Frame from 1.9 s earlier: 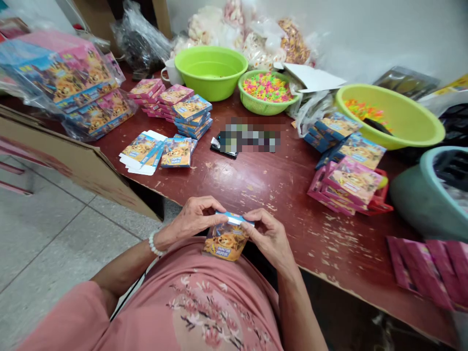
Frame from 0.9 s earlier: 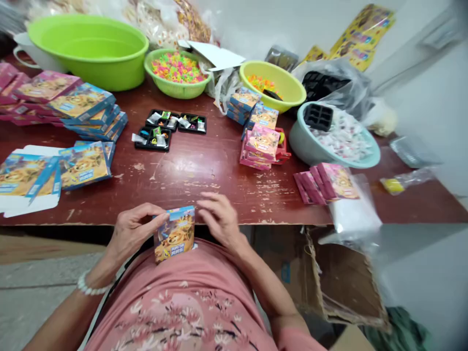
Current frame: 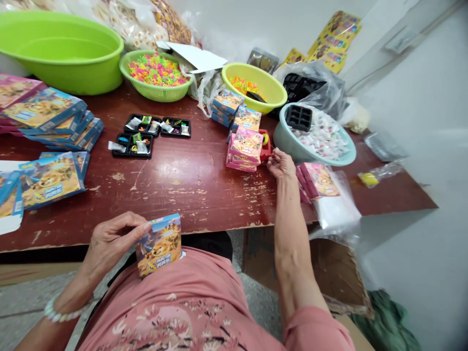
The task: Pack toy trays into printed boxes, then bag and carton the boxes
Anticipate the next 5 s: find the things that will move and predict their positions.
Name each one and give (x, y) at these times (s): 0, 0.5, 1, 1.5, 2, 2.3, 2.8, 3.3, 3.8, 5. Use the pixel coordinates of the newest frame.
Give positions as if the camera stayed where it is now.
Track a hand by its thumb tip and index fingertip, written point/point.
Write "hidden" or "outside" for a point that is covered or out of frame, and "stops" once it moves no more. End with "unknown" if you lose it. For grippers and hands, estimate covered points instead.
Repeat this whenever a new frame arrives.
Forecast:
blue printed toy box: (159, 246) (157, 241) (160, 241) (136, 232) (131, 210) (146, 213) (123, 210) (134, 197) (151, 199) (151, 199)
black toy tray: (133, 145) (133, 145) (133, 145) (133, 145) (133, 145) (127, 142) (136, 153) (162, 179) (170, 197) (175, 196)
left hand: (149, 225)/(145, 232) (145, 228)/(143, 231) (146, 248)/(160, 236) (101, 233)/(111, 217) (103, 219)/(122, 203) (153, 235)/(140, 190) (138, 227)/(116, 190) (146, 219)/(125, 180) (155, 221)/(148, 181) (158, 220)/(147, 182)
right hand: (270, 150)/(273, 155) (220, 189)/(220, 189) (158, 234)/(167, 217) (156, 241)/(159, 228) (172, 185)/(156, 184) (129, 152)/(126, 126) (138, 168)/(136, 140) (161, 198)/(157, 163) (166, 218)/(157, 180) (176, 199)/(178, 186)

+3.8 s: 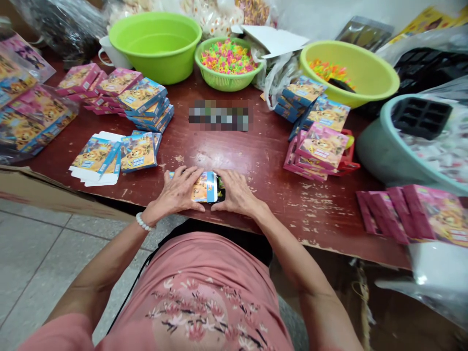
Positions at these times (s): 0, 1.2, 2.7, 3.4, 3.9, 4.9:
blue printed toy box: (203, 187) (203, 187) (202, 237) (202, 238) (203, 237) (204, 189)
left hand: (202, 208)/(203, 170) (205, 208)/(202, 170) (192, 222)/(187, 220) (197, 219)/(195, 217) (199, 221)/(198, 222) (192, 186)/(196, 178)
right hand: (213, 208)/(211, 171) (227, 193)/(230, 180) (219, 221)/(220, 220) (216, 223)/(223, 220) (222, 220)/(222, 220) (344, 158)/(351, 162)

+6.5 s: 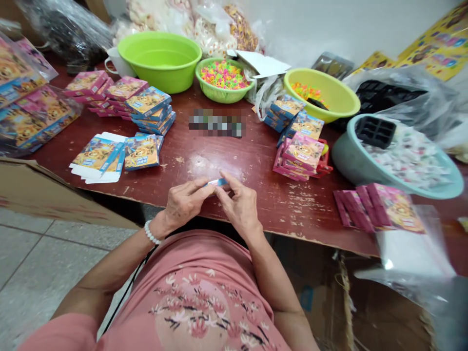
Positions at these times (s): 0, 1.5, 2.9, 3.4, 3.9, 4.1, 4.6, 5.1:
blue printed toy box: (216, 183) (175, 161) (141, 143) stops
blue printed toy box: (94, 152) (94, 152) (96, 146) (144, 177) (169, 192) (176, 194) (193, 187) (203, 190)
left hand: (206, 191)/(216, 188) (150, 164)/(148, 161) (106, 146)/(76, 136) (137, 175)/(130, 180) unknown
right hand: (215, 185)/(212, 175) (187, 161)/(186, 161) (145, 165)/(139, 153) (147, 173)/(151, 156) (177, 185)/(183, 186) (181, 205)/(178, 199) (193, 184)/(199, 187) (212, 185)/(207, 182)

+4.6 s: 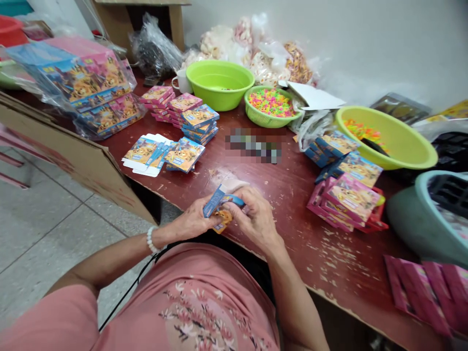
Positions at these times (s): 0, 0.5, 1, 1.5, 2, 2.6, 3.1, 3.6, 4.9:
blue printed toy box: (222, 205) (231, 210) (224, 227) (221, 235) (220, 243) (220, 243) (219, 242) (220, 245) (226, 245)
left hand: (227, 218)/(227, 208) (229, 218)/(225, 211) (218, 217)/(210, 199) (216, 214)/(214, 217) (220, 225)/(220, 223) (220, 222)/(217, 227) (229, 221)/(223, 223) (213, 230)/(221, 228) (217, 230)/(218, 225)
right hand: (225, 203)/(228, 207) (242, 208)/(236, 203) (242, 223)/(247, 204) (239, 223)/(241, 227) (236, 231)/(238, 231) (237, 228)/(236, 232) (232, 225)/(235, 229) (231, 232)/(229, 232) unknown

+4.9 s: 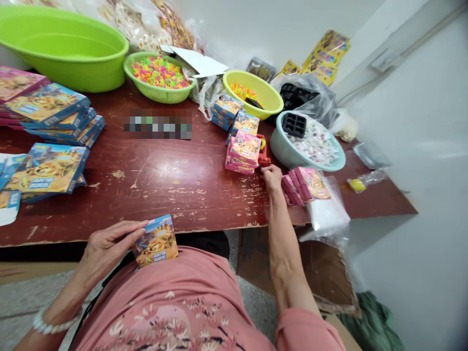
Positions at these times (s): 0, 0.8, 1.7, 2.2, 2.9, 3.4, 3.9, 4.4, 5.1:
blue printed toy box: (155, 242) (151, 245) (141, 202) (152, 195) (143, 202) (127, 198) (148, 187) (150, 195) (146, 198)
black toy tray: (176, 130) (176, 130) (176, 130) (176, 129) (176, 173) (177, 171) (170, 183) (176, 192) hidden
left hand: (142, 234)/(146, 226) (138, 249)/(147, 230) (104, 213)/(123, 205) (159, 215)/(139, 179) (150, 219)/(135, 183) (140, 221)/(132, 178) (147, 212)/(140, 172) (150, 217)/(146, 177) (150, 215)/(150, 186)

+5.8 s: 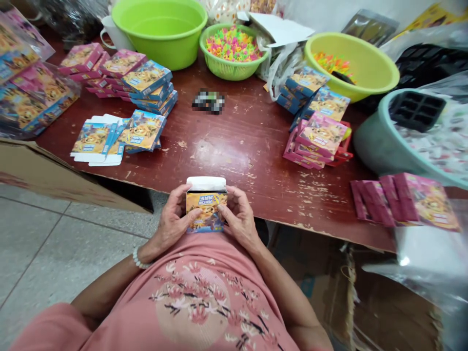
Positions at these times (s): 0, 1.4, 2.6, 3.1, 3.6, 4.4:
blue printed toy box: (205, 208) (206, 211) (211, 200) (213, 171) (215, 171) (211, 169)
left hand: (201, 209)/(190, 187) (200, 201)/(200, 198) (201, 193)/(201, 192) (202, 171)/(204, 167) (203, 172)/(207, 166) (206, 172)/(211, 162)
right hand: (217, 206)/(222, 189) (217, 202)/(219, 201) (292, 186)/(289, 184) (342, 147)/(348, 153) (344, 156)/(349, 162) (217, 168)/(217, 158)

